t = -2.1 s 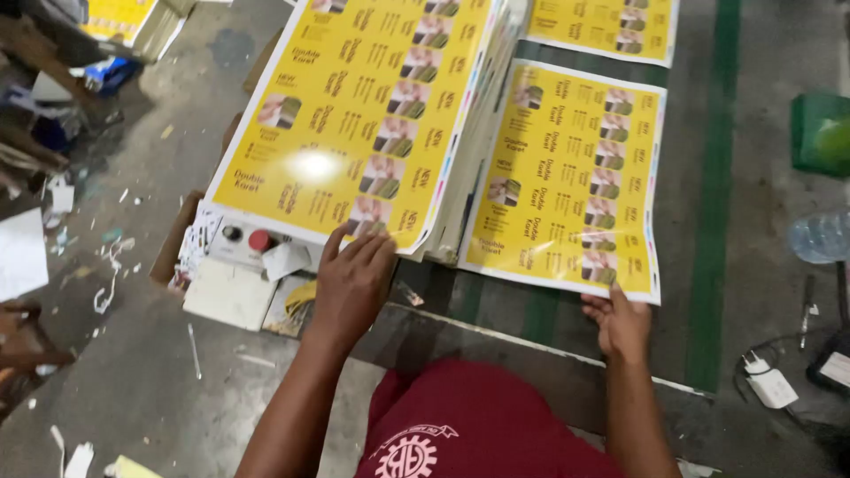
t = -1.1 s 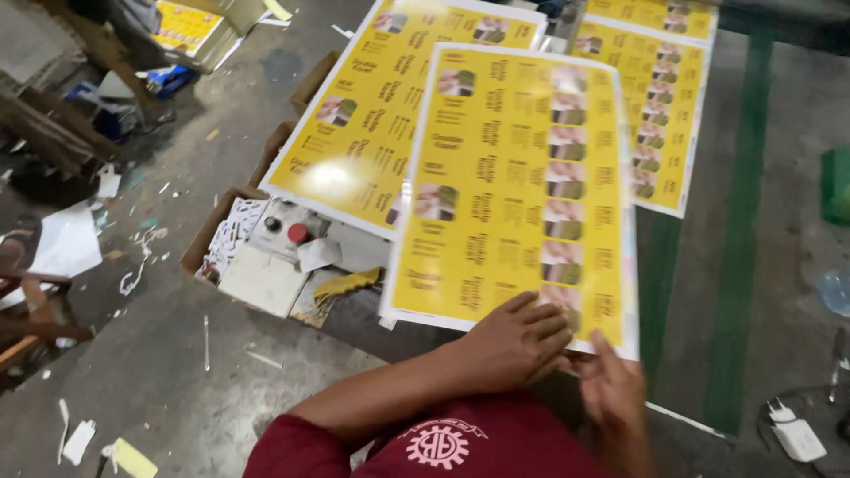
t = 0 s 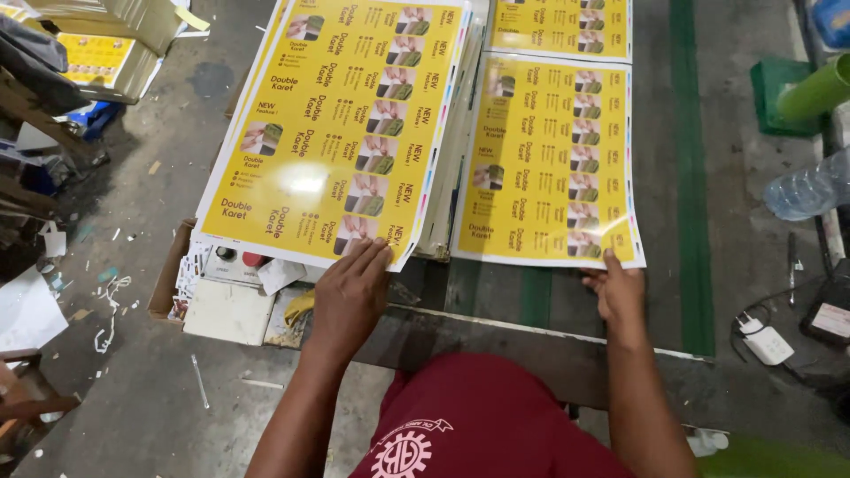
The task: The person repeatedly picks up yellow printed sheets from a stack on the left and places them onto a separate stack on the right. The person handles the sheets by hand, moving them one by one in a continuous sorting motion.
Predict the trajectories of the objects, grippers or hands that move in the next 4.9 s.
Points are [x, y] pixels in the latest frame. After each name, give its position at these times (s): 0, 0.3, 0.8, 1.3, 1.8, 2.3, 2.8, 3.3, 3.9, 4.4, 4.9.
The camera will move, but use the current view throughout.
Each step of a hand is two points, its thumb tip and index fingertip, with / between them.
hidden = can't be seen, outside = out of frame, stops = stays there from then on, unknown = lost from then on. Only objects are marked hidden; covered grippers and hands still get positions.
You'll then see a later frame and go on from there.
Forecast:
yellow printed sheet: [551, 159] [543, 41] [543, 41] [543, 41] [543, 41] [543, 41] [543, 41] hidden hidden hidden hidden
yellow printed sheet: [339, 133] [339, 152] [384, 243] [519, 220] [531, 198] [542, 146] [537, 32] stops
yellow printed sheet: hidden hidden [329, 126] [329, 126] [329, 126] [329, 126] [338, 114] [407, 162] [549, 212] [543, 176] [533, 129]
yellow printed sheet: hidden hidden hidden hidden hidden hidden hidden [262, 108] [262, 108] [325, 127] [362, 169]
left hand: [387, 263]/[392, 246] [398, 285]/[404, 269] [500, 323]/[497, 315] [233, 252]/[206, 244] [223, 240]/[211, 240] [205, 233]/[166, 219] [370, 269]/[362, 243] [486, 299]/[484, 283] [400, 267]/[360, 219] [372, 255]/[380, 238] [453, 296]/[454, 282]
right hand: [611, 252]/[612, 249] [593, 288]/[593, 273] [576, 323]/[570, 302] [669, 342]/[668, 316] [640, 339]/[635, 335] [614, 261]/[612, 258] [602, 285]/[608, 270] [511, 308]/[504, 279] [622, 344]/[621, 334] [600, 286]/[604, 278] [543, 302]/[543, 283]

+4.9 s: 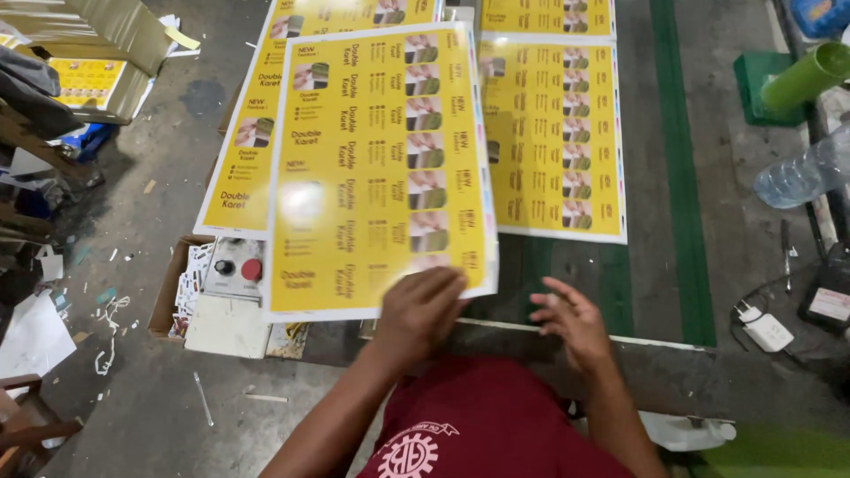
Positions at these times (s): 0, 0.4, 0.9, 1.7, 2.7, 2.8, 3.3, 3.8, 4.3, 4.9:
yellow printed sheet: [379, 173] [450, 191] [563, 216] [545, 186] [552, 52] stops
yellow printed sheet: [252, 133] [252, 133] [252, 133] [352, 140] [491, 197] [510, 197] [561, 226] [546, 203] [548, 171] [550, 121]
yellow printed sheet: hidden hidden hidden hidden [302, 139] [302, 139] [330, 134] [345, 148] [350, 151] [369, 166]
left hand: [465, 296]/[466, 281] [511, 317]/[509, 287] [397, 275]/[368, 234] [393, 253]/[395, 238] [423, 273]/[415, 238] [403, 267]/[374, 227] [370, 263]/[370, 242] [407, 249]/[404, 241] [405, 265]/[401, 255] [427, 277]/[426, 271]
right hand: [551, 299]/[550, 281] [571, 295]/[568, 287] [653, 337]/[649, 335] [606, 292]/[607, 288] [613, 300]/[606, 297] [626, 305]/[620, 301] [646, 339]/[643, 334] [615, 313]/[611, 309] [610, 281]/[604, 277] [565, 217]/[579, 200]

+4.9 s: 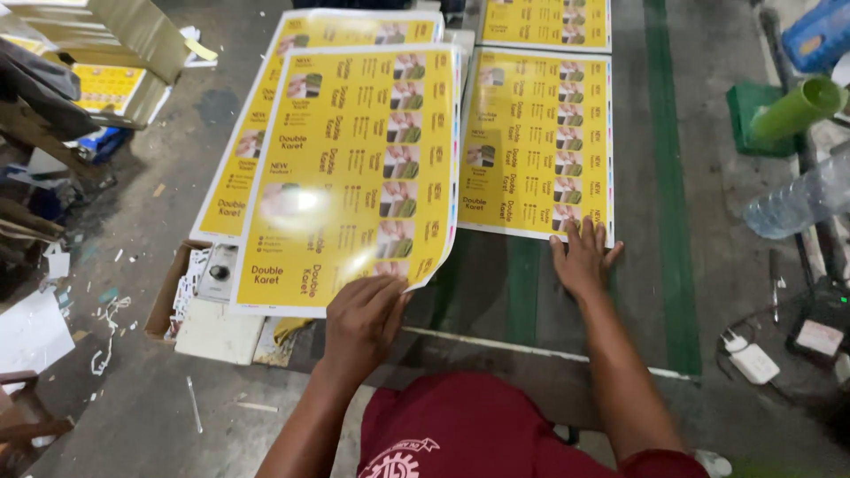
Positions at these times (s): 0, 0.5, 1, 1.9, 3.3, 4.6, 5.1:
yellow printed sheet: [538, 143] [534, 38] [534, 38] [534, 38] hidden hidden hidden
yellow printed sheet: [352, 179] [371, 189] [485, 191] [534, 179] [550, 40] [550, 40] hidden
yellow printed sheet: [242, 159] [242, 159] [242, 159] [321, 150] [507, 228] [446, 83] [446, 83]
yellow printed sheet: hidden hidden hidden hidden [276, 110] [431, 223] [546, 264]
left hand: [406, 291]/[405, 285] [447, 306]/[446, 292] [454, 301]/[454, 291] [358, 270]/[359, 255] [342, 252]/[330, 223] [477, 382]/[480, 354] [336, 410]/[319, 421]
right hand: [554, 238]/[568, 221] [511, 276]/[507, 254] [577, 310]/[575, 300] [592, 277]/[598, 270] [604, 364]/[605, 353] [529, 334]/[529, 311] [679, 380]/[676, 370]

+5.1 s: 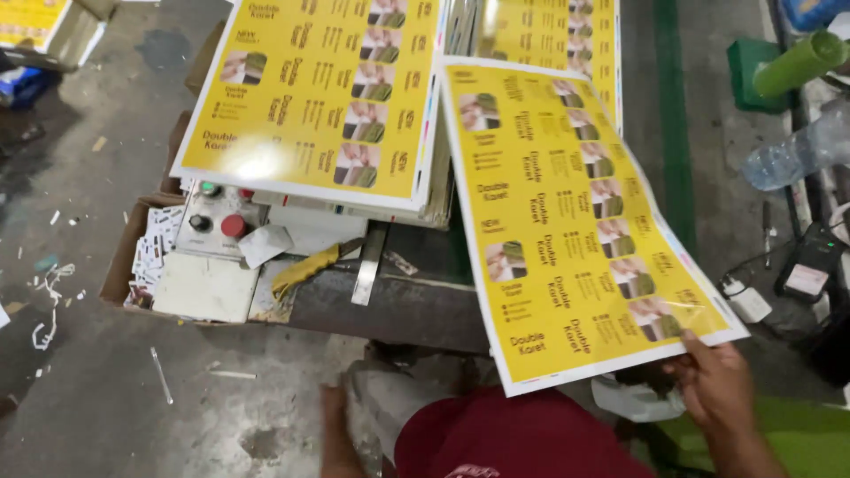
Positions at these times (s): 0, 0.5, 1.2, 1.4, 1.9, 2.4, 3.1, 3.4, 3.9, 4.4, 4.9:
yellow printed sheet: [578, 226] [559, 231] [531, 124] outside stops
yellow printed sheet: [325, 86] [325, 86] [325, 86] [325, 86] [325, 86] [391, 124] [510, 156] [566, 154] [558, 111] outside outside
yellow printed sheet: hidden hidden hidden hidden hidden hidden [313, 63] [313, 63] [337, 73] [427, 121] [526, 163]
left hand: [343, 371]/[325, 382] [372, 347]/[382, 349] [361, 347]/[346, 374] [361, 348]/[355, 371] [380, 268]/[384, 258] [373, 227]/[376, 219] [414, 238]/[414, 213] [386, 220]/[361, 182] [364, 216]/[368, 198] [469, 259]/[476, 236] [429, 223]/[428, 212]
right hand: [691, 338]/[688, 330] [681, 359]/[677, 352] [618, 243]/[607, 240] [613, 282]/[609, 268] [608, 320]/[602, 299] [551, 318]/[540, 299] [578, 279]/[581, 267] [605, 280]/[609, 271] [585, 213]/[591, 205] [508, 273]/[500, 253] [586, 280]/[583, 269]

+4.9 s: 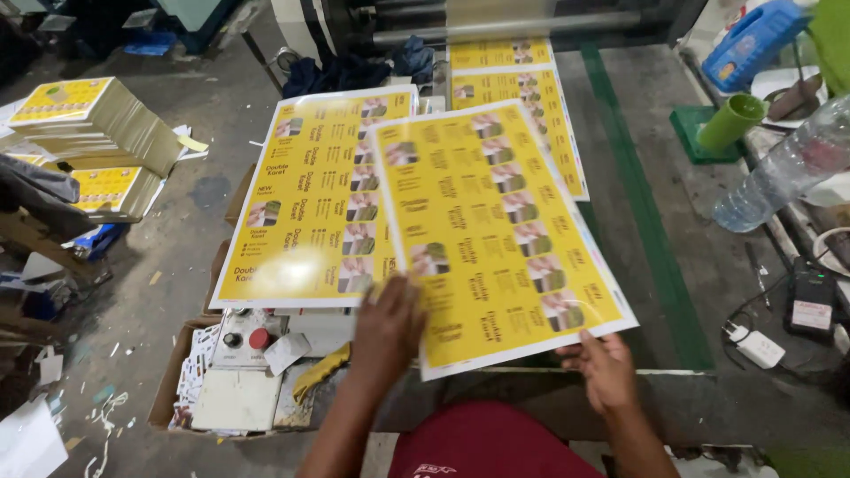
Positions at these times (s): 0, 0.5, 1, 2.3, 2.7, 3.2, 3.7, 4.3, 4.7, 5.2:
yellow printed sheet: [498, 239] [548, 253] [536, 210] [504, 117] [504, 117] [504, 117] [504, 117] hidden hidden hidden
yellow printed sheet: [319, 199] [340, 190] [341, 192] [545, 252] [538, 262] [532, 221] [508, 115] stops
yellow printed sheet: hidden hidden hidden [327, 195] [340, 199] [352, 201] [362, 258] [478, 244] [530, 235] [540, 219]
yellow printed sheet: hidden hidden hidden hidden hidden hidden [274, 195] [274, 195] [337, 187] [360, 193]
left hand: [419, 304]/[418, 294] [374, 307]/[377, 279] [369, 307]/[372, 281] [373, 315]/[359, 287] [373, 294]/[374, 275] [383, 304]/[384, 283] [515, 370]/[505, 330] [393, 315]/[349, 271] [351, 286]/[352, 266] [384, 292]/[388, 282]
right hand: [585, 336]/[580, 325] [620, 360]/[618, 352] [592, 309]/[595, 299] [625, 364]/[620, 360] [612, 373]/[604, 371] [597, 329]/[593, 319] [528, 346]/[521, 326] [623, 348]/[622, 341] [634, 368]/[632, 363] [606, 347]/[606, 346]

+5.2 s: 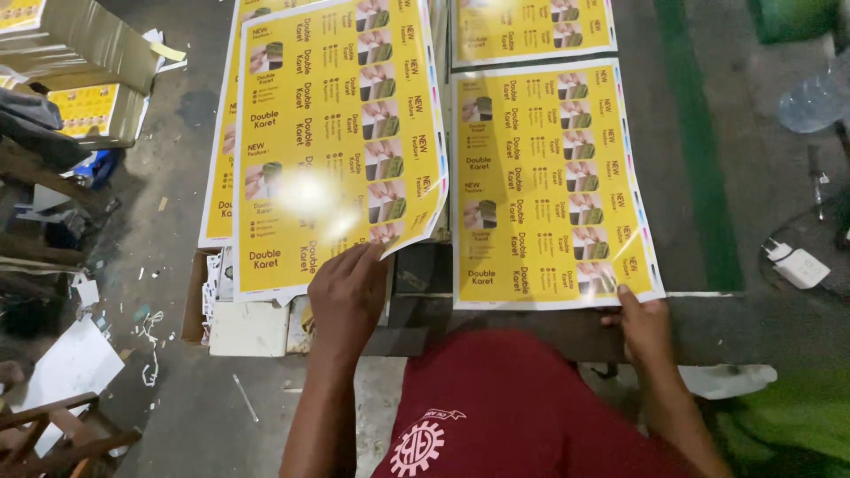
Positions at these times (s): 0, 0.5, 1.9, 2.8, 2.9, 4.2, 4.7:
yellow printed sheet: [551, 186] [464, 47] [464, 47] [464, 47] [464, 47] hidden hidden
yellow printed sheet: [339, 146] [336, 186] [553, 209] [516, 167] stops
yellow printed sheet: hidden [218, 166] [316, 152] [318, 178] [343, 184] [546, 205] [535, 195]
yellow printed sheet: hidden hidden hidden [210, 178] [210, 178] [291, 145] [305, 166]
left hand: [380, 255]/[383, 244] [405, 291]/[405, 276] [366, 265]/[364, 239] [385, 284]/[386, 266] [426, 294]/[429, 277] [372, 265]/[363, 249] [383, 265]/[376, 264]
right hand: [623, 286]/[623, 285] [594, 288]/[595, 273] [646, 308]/[645, 304] [611, 281]/[609, 272] [578, 288]/[573, 275] [641, 303]/[639, 298] [618, 290]/[615, 289]

